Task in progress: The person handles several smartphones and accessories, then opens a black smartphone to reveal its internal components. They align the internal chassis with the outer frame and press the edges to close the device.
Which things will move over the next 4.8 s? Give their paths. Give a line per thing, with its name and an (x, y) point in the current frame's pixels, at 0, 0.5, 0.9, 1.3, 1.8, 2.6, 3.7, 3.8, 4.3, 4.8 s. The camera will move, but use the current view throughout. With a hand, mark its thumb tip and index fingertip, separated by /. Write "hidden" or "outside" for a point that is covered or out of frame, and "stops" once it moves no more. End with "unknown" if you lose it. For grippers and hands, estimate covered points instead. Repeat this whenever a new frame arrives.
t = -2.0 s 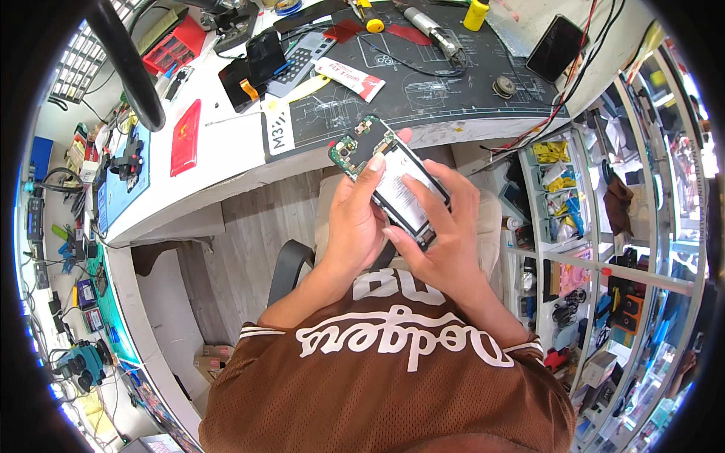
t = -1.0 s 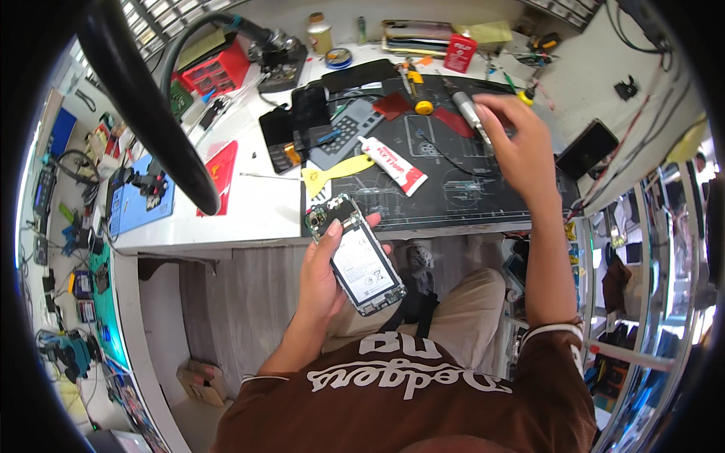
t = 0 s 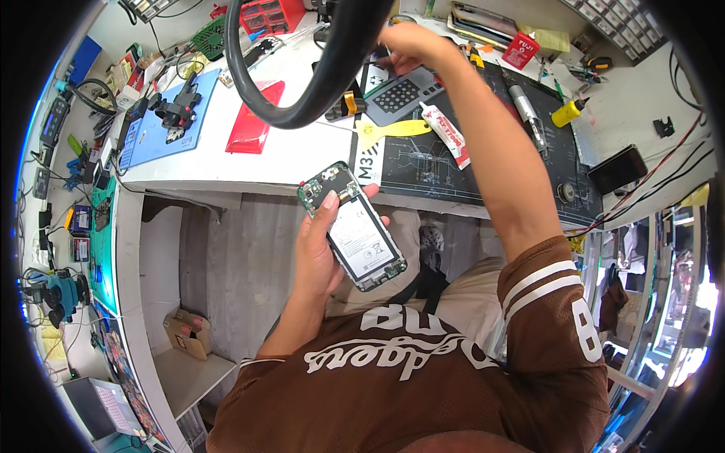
opened smartphone with exposed battery: (352, 226) (341, 227) (338, 230) (321, 219) (289, 210) (306, 216) (418, 259) (417, 259) (420, 260) (425, 265)
silver-green phone outer frame: hidden hidden (252, 61) (252, 61) (241, 71) (348, 109) (483, 208) (479, 209) (489, 216) (493, 225)
black smartphone: (379, 54) (420, 45) (341, 54) (323, 59) (331, 61) (344, 63) stops
left hand: (327, 195)/(354, 182) (311, 199)/(339, 185) (316, 200)/(343, 184) (299, 192)/(324, 175) (264, 190)/(286, 173) (274, 190)/(303, 167) (409, 223)/(449, 193) (412, 220)/(451, 194) (409, 210)/(455, 184) (414, 219)/(461, 189)
right hand: (359, 38)/(378, 50) (413, 25)/(426, 25) (356, 67)/(355, 38) (327, 59)/(325, 36) (254, 74)/(254, 70) (395, 136)/(370, 129) (506, 237)/(502, 233) (505, 237)/(500, 233) (495, 273)/(501, 246) (477, 283)/(483, 260)

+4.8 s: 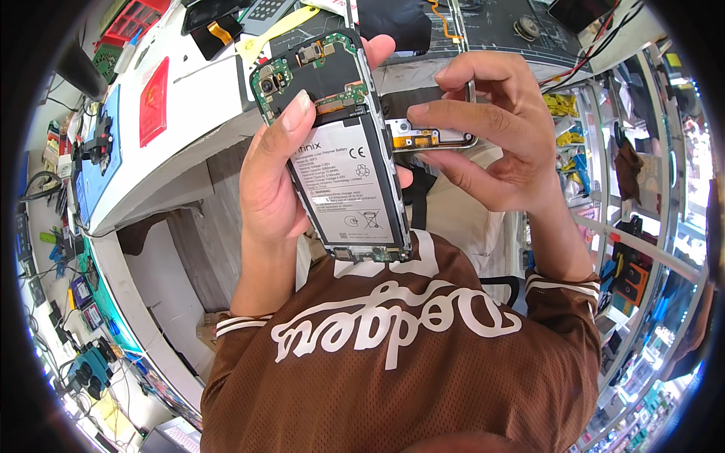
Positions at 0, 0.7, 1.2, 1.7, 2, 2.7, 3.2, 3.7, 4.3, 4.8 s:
opened smartphone with exposed battery: (335, 149) (356, 149) (360, 161) (364, 167) (374, 171) (378, 164) (399, 139) (472, 146) (534, 185) (531, 177)
silver-green phone outer frame: (415, 62) (403, 42) (414, 68) (429, 75) (434, 78) (490, 72) (543, 123) (579, 209) (600, 241) (590, 236)
left hand: (278, 94)/(348, 38) (337, 101)/(370, 58) (351, 124)/(375, 86) (348, 131)/(388, 104) (356, 124)/(399, 100) (353, 116)/(393, 91) (372, 92)/(407, 79) (459, 91)/(496, 105) (526, 113)/(563, 156) (520, 106)/(559, 146)
right hand: (438, 154)/(421, 115) (503, 78)/(459, 37) (482, 69)/(399, 50) (495, 72)/(405, 34) (506, 73)/(412, 31) (548, 83)/(480, 27) (581, 128)/(529, 100) (601, 212)/(569, 175) (614, 270)/(598, 228) (608, 263)/(594, 225)

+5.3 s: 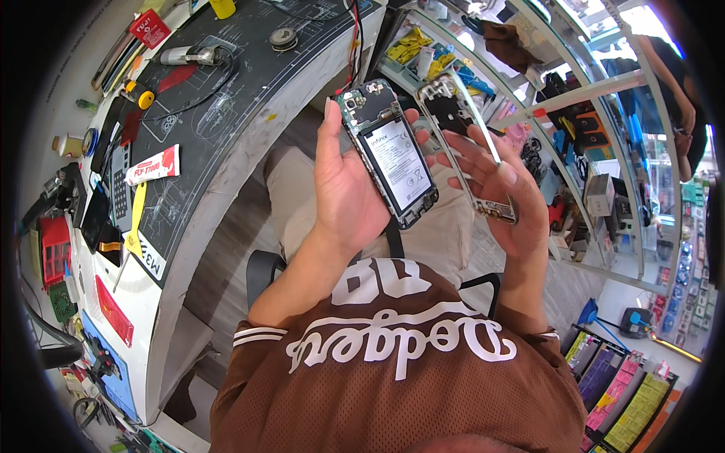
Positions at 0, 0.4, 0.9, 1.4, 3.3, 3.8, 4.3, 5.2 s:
opened smartphone with exposed battery: (387, 153) (368, 160) (351, 167) (328, 193) (270, 230) (269, 239) (273, 232) (274, 250)
silver-green phone outer frame: (468, 145) (404, 129) (404, 138) (336, 150) (271, 209) (264, 215) (284, 179) (277, 181)
left hand: (322, 105)/(401, 99) (297, 110)/(390, 104) (279, 127)/(355, 110) (256, 158)/(332, 125) (201, 227)/(259, 162) (180, 206)/(238, 141) (197, 219)/(266, 149) (197, 228)/(245, 156)
right hand: (509, 165)/(468, 126) (431, 169)/(407, 121) (432, 163)/(385, 117) (356, 189)/(329, 148) (291, 246)/(252, 197) (284, 255)/(244, 199) (316, 229)/(269, 186) (326, 238)/(281, 200)

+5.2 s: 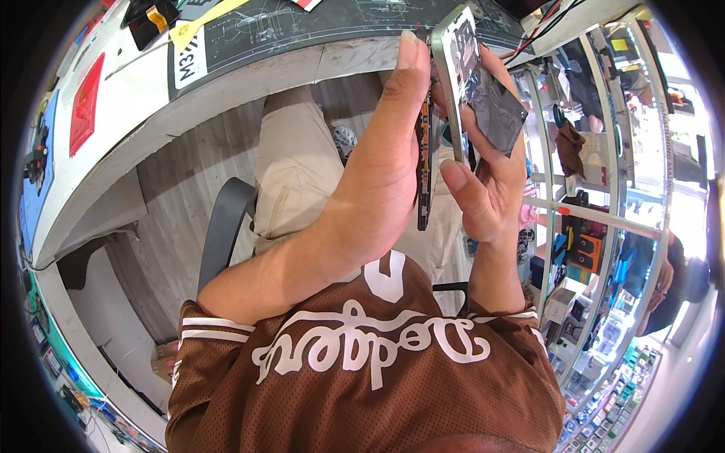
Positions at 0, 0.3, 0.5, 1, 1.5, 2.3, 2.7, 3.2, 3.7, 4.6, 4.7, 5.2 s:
opened smartphone with exposed battery: (425, 136) (425, 142) (430, 133) (427, 138) (413, 114) (400, 110) (401, 113) (407, 110) (407, 109) (492, 33) (490, 28) (470, 27)
silver-green phone outer frame: (459, 91) (451, 90) (463, 97) (446, 89) (441, 86) (423, 93) (416, 97) (411, 97) (412, 95) (557, 81) (560, 73) (524, 67)
left hand: (398, 41)/(472, 50) (399, 45)/(475, 51) (388, 46)/(478, 60) (396, 33)/(478, 56) (338, 33)/(450, 45) (328, 33)/(440, 52) (318, 34)/(442, 46) (305, 38)/(442, 43) (306, 37)/(446, 45) outside/(470, 26) outside/(466, 29) (433, 15)/(446, 25)
right hand: (447, 170)/(445, 106) (444, 172)/(441, 107) (455, 168)/(442, 105) (447, 169)/(440, 97) (440, 159)/(462, 77) (418, 157)/(470, 81) (410, 163)/(472, 85) (399, 170)/(471, 87) (404, 174)/(475, 91) (517, 212)/(514, 94) (524, 223)/(514, 96) (477, 185)/(505, 99)

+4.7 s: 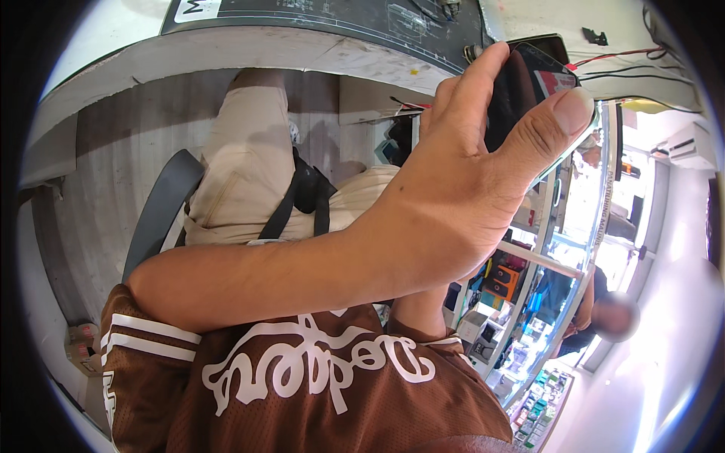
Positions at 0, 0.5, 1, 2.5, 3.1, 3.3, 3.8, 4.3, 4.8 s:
opened smartphone with exposed battery: (527, 96) (510, 88) (421, 127) (416, 137) (402, 118) (392, 114) (396, 120) (404, 118) (422, 120)
silver-green phone outer frame: (566, 153) (540, 137) (426, 111) (414, 120) (401, 115) (391, 112) (395, 118) (404, 116) (422, 118)
left hand: (587, 111)/(493, 81) (537, 93)/(479, 70) (367, 25)/(469, 71) (429, 89)/(448, 75) (407, 87)/(431, 48) (404, 88)/(433, 51) (411, 96)/(438, 61) (422, 96)/(445, 58) (447, 79)/(461, 63)
right hand: (502, 260)/(503, 147) (473, 222)/(493, 147) (383, 182)/(468, 125) (374, 190)/(465, 136) (435, 186)/(435, 147) (434, 180)/(404, 174) (430, 184)/(403, 181) (437, 186)/(415, 168) (452, 192)/(441, 158)

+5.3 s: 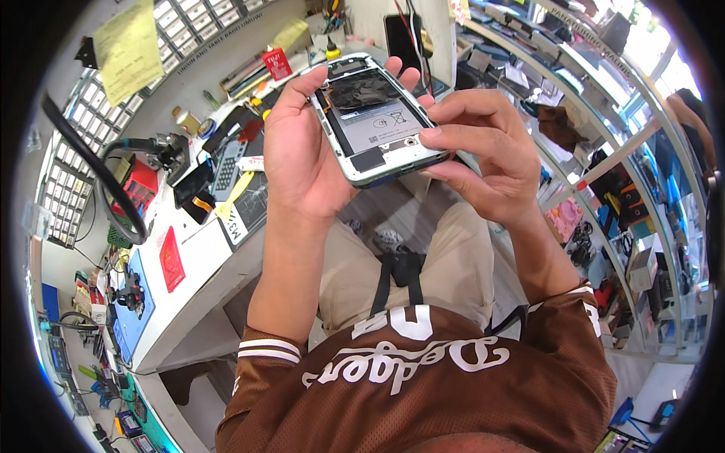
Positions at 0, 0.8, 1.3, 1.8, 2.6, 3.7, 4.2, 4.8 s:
opened smartphone with exposed battery: (377, 120) (439, 108) (449, 95) (440, 85) (432, 81) (390, 198) (389, 263) (397, 280)
silver-green phone outer frame: (376, 118) (438, 104) (447, 92) (439, 83) (432, 80) (389, 197) (388, 264) (397, 280)
left hand: (324, 72)/(389, 60) (368, 53)/(457, 51) (397, 40)/(460, 38) (382, 32)/(448, 33) (373, 40)/(449, 31) (337, 162)/(378, 147) (354, 258)/(358, 244) (348, 267)/(355, 263)
right hand: (426, 170)/(423, 136) (496, 157)/(512, 127) (478, 152)/(478, 123) (449, 160)/(447, 132) (489, 119)/(511, 90) (427, 227)/(414, 233) (428, 283)/(425, 274) (434, 293)/(433, 291)

